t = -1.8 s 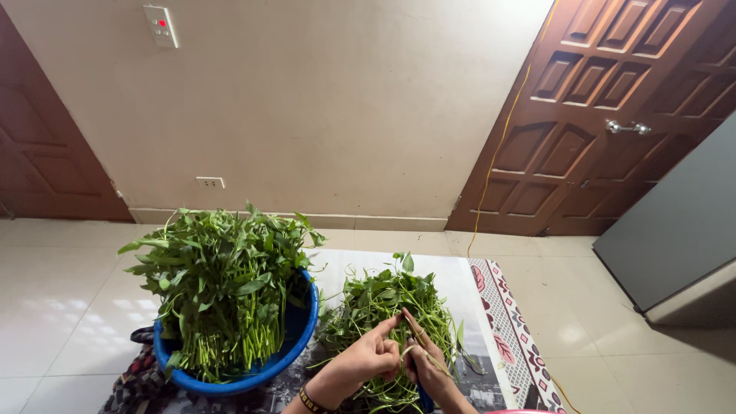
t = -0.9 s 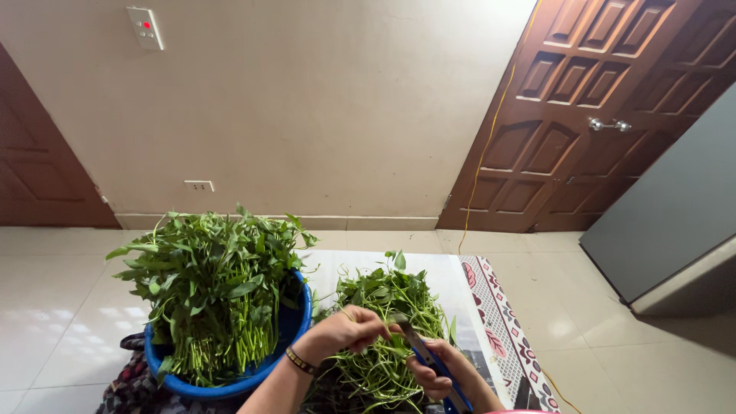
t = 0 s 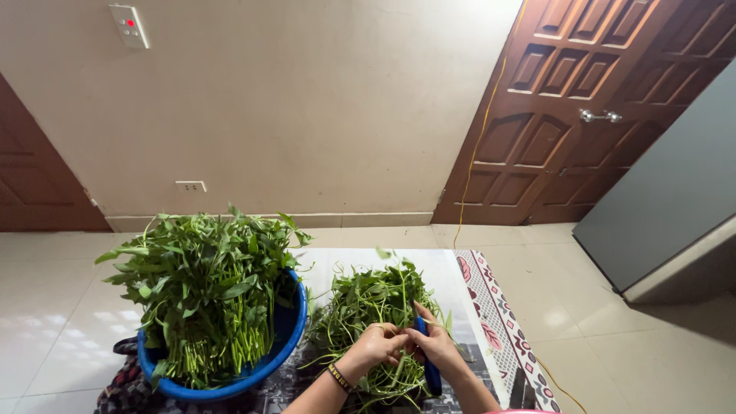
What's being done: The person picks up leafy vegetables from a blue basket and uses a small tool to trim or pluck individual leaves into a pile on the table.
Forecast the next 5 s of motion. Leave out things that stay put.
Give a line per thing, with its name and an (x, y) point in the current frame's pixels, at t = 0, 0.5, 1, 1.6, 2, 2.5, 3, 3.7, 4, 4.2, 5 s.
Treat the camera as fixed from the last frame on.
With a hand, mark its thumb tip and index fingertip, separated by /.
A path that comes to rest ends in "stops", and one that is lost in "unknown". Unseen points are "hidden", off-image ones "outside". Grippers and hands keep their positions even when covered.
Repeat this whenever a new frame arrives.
blue utility knife: (425, 348) (404, 348) (407, 341) (425, 351) (420, 345) (427, 341) (404, 343) (413, 357) (406, 342) (397, 343) (405, 346)
leafy water spinach stem: (404, 302) (395, 308) (395, 325) (395, 328) (386, 316) (390, 328) (400, 302) (402, 320) (380, 292) (380, 291) (396, 318)
left hand: (407, 337)/(407, 333) (394, 340)/(399, 326) (399, 352)/(395, 321) (395, 360)/(394, 315) (385, 327)/(370, 293) (382, 346)/(381, 349) (395, 330)/(398, 321) (389, 367)/(406, 321) (383, 324)/(383, 324) (379, 310)/(383, 306) (391, 343)/(394, 310)
right hand: (409, 331)/(417, 303) (410, 356)/(398, 326) (408, 343)/(399, 313) (402, 316)/(395, 294) (411, 322)/(394, 315) (423, 314)/(403, 299) (405, 349)/(402, 317) (407, 323)/(404, 300) (405, 318)/(407, 292) (397, 346)/(394, 316) (403, 337)/(400, 305)

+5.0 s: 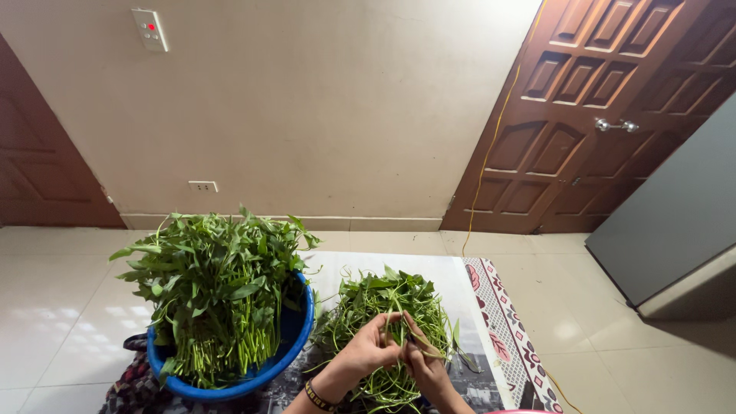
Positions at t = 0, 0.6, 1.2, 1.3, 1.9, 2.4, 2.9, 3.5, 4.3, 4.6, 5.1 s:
blue utility knife: (412, 354) (412, 370) (425, 378) (425, 378) (406, 345) (411, 352) (390, 355) (400, 351) (409, 351) (409, 363) (426, 355)
leafy water spinach stem: (404, 325) (402, 344) (407, 340) (408, 345) hidden hidden hidden hidden hidden hidden hidden
leafy water spinach stem: hidden hidden hidden hidden hidden hidden (361, 306) (390, 312) (396, 312) (397, 322) hidden
left hand: (398, 350)/(402, 317) (390, 367)/(394, 320) (405, 354)/(418, 344) (401, 344)/(408, 346) (378, 379)/(379, 359) (290, 316)/(292, 314) (354, 310)/(358, 309) (382, 318)/(388, 319) (391, 339)/(399, 320) (394, 349)/(391, 311) (274, 319)/(277, 323)
right hand: (410, 345)/(408, 312) (401, 336)/(393, 322) (409, 358)/(398, 333) (406, 362)/(399, 328) (398, 318)/(382, 314) (408, 328)/(393, 312) (383, 356)/(381, 322) (399, 356)/(396, 323) (403, 342)/(398, 314) (404, 331)/(399, 310) (424, 325)/(420, 304)

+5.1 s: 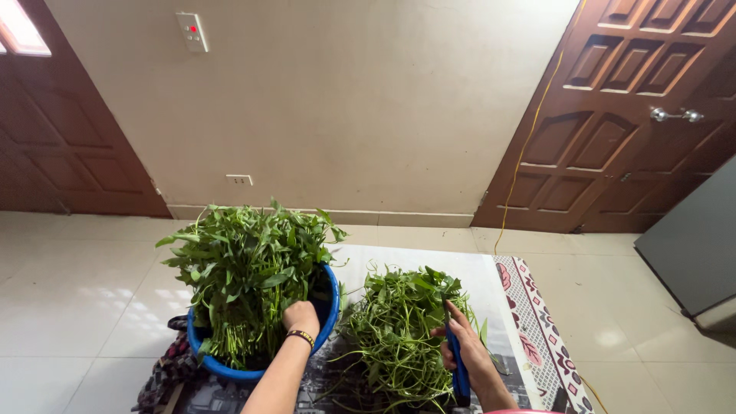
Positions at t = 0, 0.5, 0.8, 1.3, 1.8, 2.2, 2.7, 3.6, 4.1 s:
blue utility knife: (455, 354) (441, 373) (430, 361) (432, 355) (433, 350) (443, 365) (442, 344) (452, 355) (451, 364)
leafy water spinach stem: hidden (388, 291) (418, 295) (421, 291) (425, 309) (429, 320) hidden hidden hidden
leafy water spinach stem: hidden hidden hidden hidden hidden hidden hidden (388, 289) (426, 293)
left hand: (306, 309)/(309, 313) (389, 302)/(388, 306) (417, 302)/(418, 305) (422, 307)/(422, 309) (420, 328)/(426, 324) (423, 348)/(429, 318) (392, 317)/(395, 304) (393, 306)/(395, 309) (417, 326)/(418, 329)
right hand: (454, 324)/(450, 303) (431, 340)/(427, 313) (430, 368)/(423, 331) (429, 363)/(427, 326) (430, 353)/(430, 317) (435, 339)/(434, 310) (442, 317)/(424, 313) (448, 328)/(432, 308) (449, 340)/(439, 317)

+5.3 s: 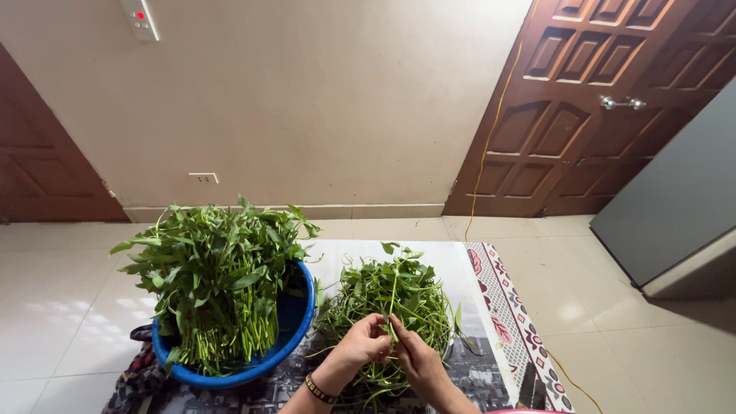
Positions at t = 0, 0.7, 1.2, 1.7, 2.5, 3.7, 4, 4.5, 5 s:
blue utility knife: (403, 352) (419, 354) (418, 325) (395, 342) (420, 350) (424, 343) (413, 343) (418, 337) (428, 338)
leafy water spinach stem: (393, 290) (403, 316) (387, 301) (386, 286) (395, 301) (394, 285) (401, 293) (405, 317) (395, 307)
left hand: (391, 336)/(394, 325) (393, 369)/(402, 318) (388, 332)/(389, 322) (384, 314)/(388, 311) (385, 327)/(388, 281) (397, 316)/(397, 316) (399, 325)/(402, 316) (405, 343)/(402, 305) (397, 326)/(392, 292)
right hand: (398, 346)/(394, 315) (407, 316)/(403, 295) (420, 297)/(412, 302) (392, 346)/(390, 312) (400, 309)/(392, 290) (415, 338)/(414, 306) (416, 349)/(408, 315) (419, 327)/(411, 299) (427, 308)/(419, 294)

